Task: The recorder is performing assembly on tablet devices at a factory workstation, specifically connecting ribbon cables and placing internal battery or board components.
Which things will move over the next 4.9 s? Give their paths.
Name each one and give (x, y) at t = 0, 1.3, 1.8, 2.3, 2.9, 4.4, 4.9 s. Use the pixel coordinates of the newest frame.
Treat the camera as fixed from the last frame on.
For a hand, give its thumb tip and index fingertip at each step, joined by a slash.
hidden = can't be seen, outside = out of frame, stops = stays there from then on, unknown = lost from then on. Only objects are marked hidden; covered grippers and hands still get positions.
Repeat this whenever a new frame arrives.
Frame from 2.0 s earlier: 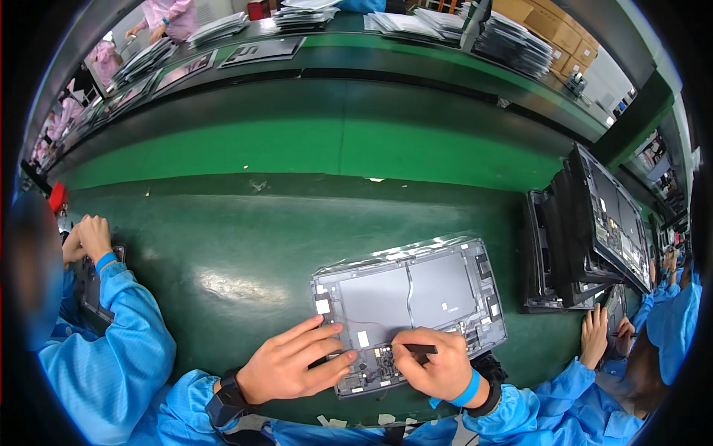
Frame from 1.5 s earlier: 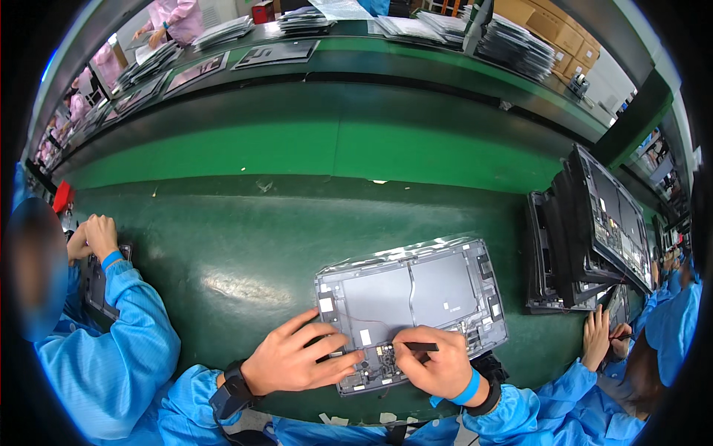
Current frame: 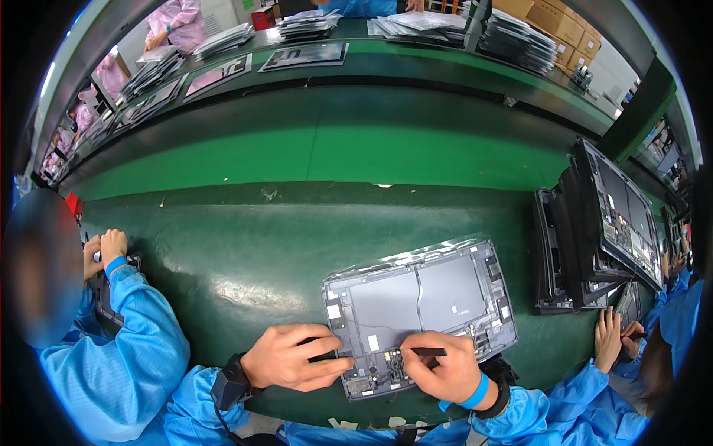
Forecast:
black plastic pry tool: (424, 351) (438, 346) (407, 313) (410, 307) (382, 302) (370, 303) (374, 300)
left hand: (332, 367)/(351, 362) (333, 343)/(339, 330) (332, 325)/(347, 306) (334, 322)/(342, 305) (325, 318)/(343, 311) (308, 313)/(337, 311) (316, 310)/(343, 308)
right hand: (403, 355)/(404, 346) (405, 352)/(403, 343) (390, 311)/(388, 303) (395, 309)/(397, 301) (365, 310)/(365, 301) (355, 312)/(354, 301) (357, 311)/(359, 302)

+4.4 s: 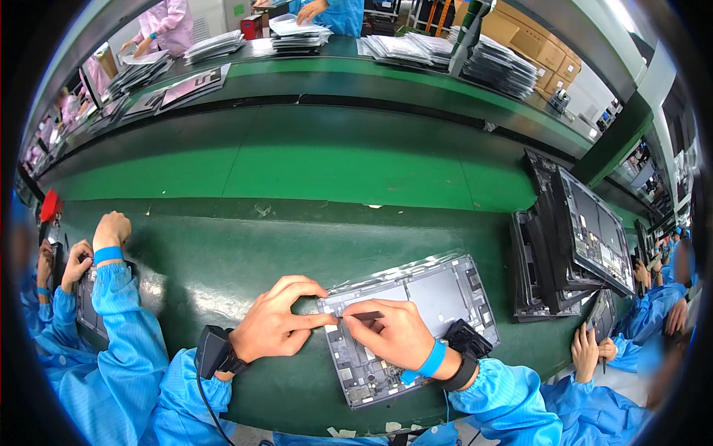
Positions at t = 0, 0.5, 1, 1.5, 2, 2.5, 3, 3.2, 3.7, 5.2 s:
black plastic pry tool: (363, 316) (367, 312) (382, 316) (374, 324) (367, 330) (385, 301) (369, 316) (371, 317) (369, 317) (380, 333)
left hand: (301, 326)/(331, 323) (310, 323)/(336, 320) (308, 329)/(337, 323) (311, 330)/(336, 323) (317, 329)/(338, 319) (314, 328)/(338, 320) (310, 327)/(336, 321) (310, 326)/(335, 321) (312, 326)/(336, 322) (334, 339)/(342, 319)
right hand: (349, 323)/(348, 314) (351, 323)/(353, 314) (361, 325)/(361, 317) (377, 321)/(366, 304) (381, 324)/(372, 322) (363, 305)/(352, 295) (355, 321)/(351, 311) (356, 322)/(353, 312) (354, 323)/(350, 315) (358, 328)/(367, 332)

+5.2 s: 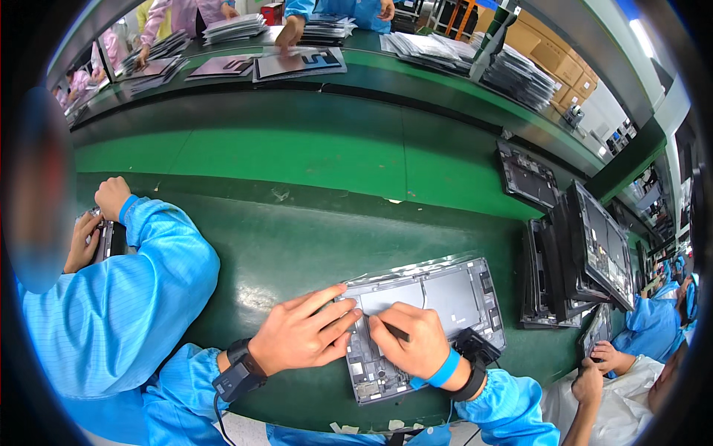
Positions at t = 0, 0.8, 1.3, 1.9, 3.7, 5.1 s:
black plastic pry tool: (393, 330) (407, 372) (404, 361) (413, 351) (414, 370) (430, 360)
left hand: (345, 333)/(355, 313) (339, 330)/(360, 313) (353, 359)/(372, 342) (355, 361)/(372, 349) (350, 360)/(372, 350) (348, 368)/(361, 359)
right hand: (371, 324)/(379, 328) (383, 362)/(388, 366) (385, 358)/(391, 360) (396, 352)/(395, 355) (393, 367)/(397, 369) (407, 361)/(414, 361)

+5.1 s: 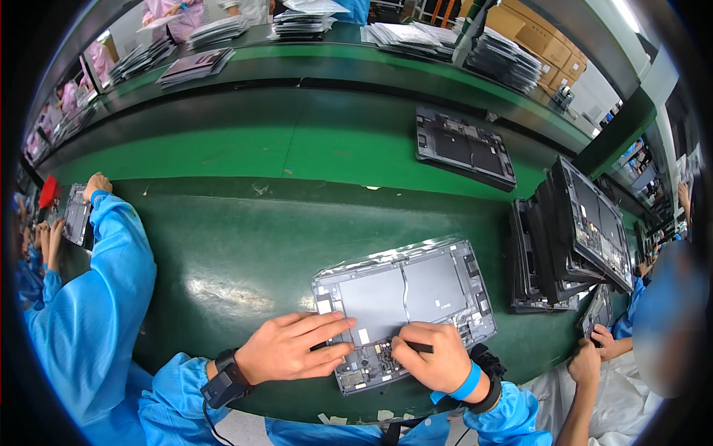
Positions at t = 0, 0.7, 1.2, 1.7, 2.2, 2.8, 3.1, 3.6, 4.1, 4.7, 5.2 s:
black plastic pry tool: (416, 347) (504, 326) (548, 392) (525, 372) (502, 284) (464, 193) (460, 266) (452, 344) (423, 273) (481, 316) (497, 323)
open gray tablet chassis on foam pad: (405, 314) (407, 308) (474, 222) (604, 208) (603, 214) stops
open gray tablet chassis on foam pad: (463, 147) (463, 147) (463, 147) (463, 147) (463, 147) (392, 158) (355, 245) (390, 291) (395, 300) (427, 308) (427, 319)
left hand: (334, 357)/(346, 348) (343, 374)/(319, 319) (308, 248)/(291, 183) (567, 184)/(546, 141) (347, 137)/(321, 132) (327, 161)/(326, 151) (308, 332)/(282, 291) (318, 322)/(307, 279) (378, 398)/(363, 353) (342, 341)/(334, 300) (362, 321)/(374, 310)
right hand: (392, 348)/(400, 349) (493, 312)/(482, 293) (541, 380)/(524, 352) (525, 361)/(499, 348) (465, 200)/(466, 177) (462, 170)/(457, 164) (454, 242)/(437, 224) (444, 342)/(447, 339) (433, 283)/(430, 271) (474, 322)/(480, 320) (493, 312)/(473, 314)

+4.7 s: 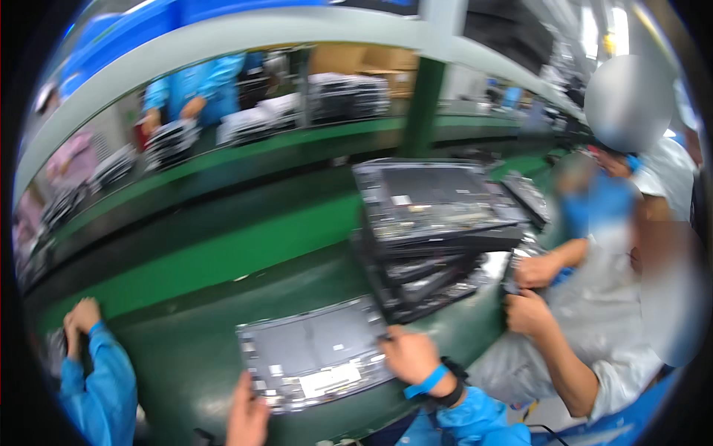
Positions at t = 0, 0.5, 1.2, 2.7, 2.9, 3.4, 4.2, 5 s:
black plastic pry tool: (385, 338) (385, 341) (343, 360) (326, 375) (326, 375) (327, 372) (325, 374) (320, 383)
left hand: (260, 399)/(246, 371) (271, 380)/(274, 369) (284, 379)/(289, 371) (291, 401)/(290, 390) (291, 406)/(293, 390) (289, 401)/(294, 392) (278, 407)/(285, 395) (266, 410)/(278, 402)
right hand: (379, 346)/(388, 341) (374, 335)/(361, 342) (333, 367)/(326, 360) (313, 384)/(311, 378) (312, 381)/(310, 376) (311, 378)/(312, 375) (310, 382)/(311, 376) (306, 390)/(306, 384)

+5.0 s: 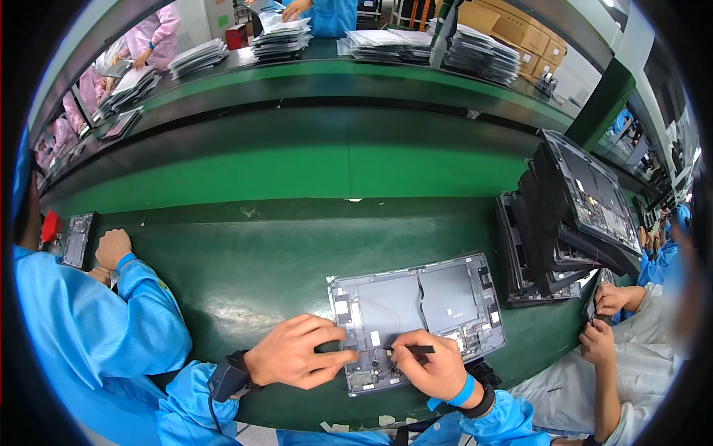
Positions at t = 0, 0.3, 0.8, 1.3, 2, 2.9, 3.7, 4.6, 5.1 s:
black plastic pry tool: (413, 349) (414, 350) (423, 344) (425, 346) (382, 288) (383, 298) (390, 299) stops
left hand: (333, 364)/(354, 358) (332, 365)/(354, 359) (342, 362)/(356, 355) (336, 362)/(352, 354) (339, 318)/(348, 302) (334, 311)/(344, 304) (345, 329)/(353, 304) (339, 323)/(354, 307) (340, 321)/(353, 308)
right hand: (394, 353)/(396, 345) (395, 353)/(397, 346) (404, 348)/(405, 344) (411, 342)/(409, 341) (366, 297)/(367, 291) (366, 304)/(366, 298) (372, 303)/(373, 300) unknown

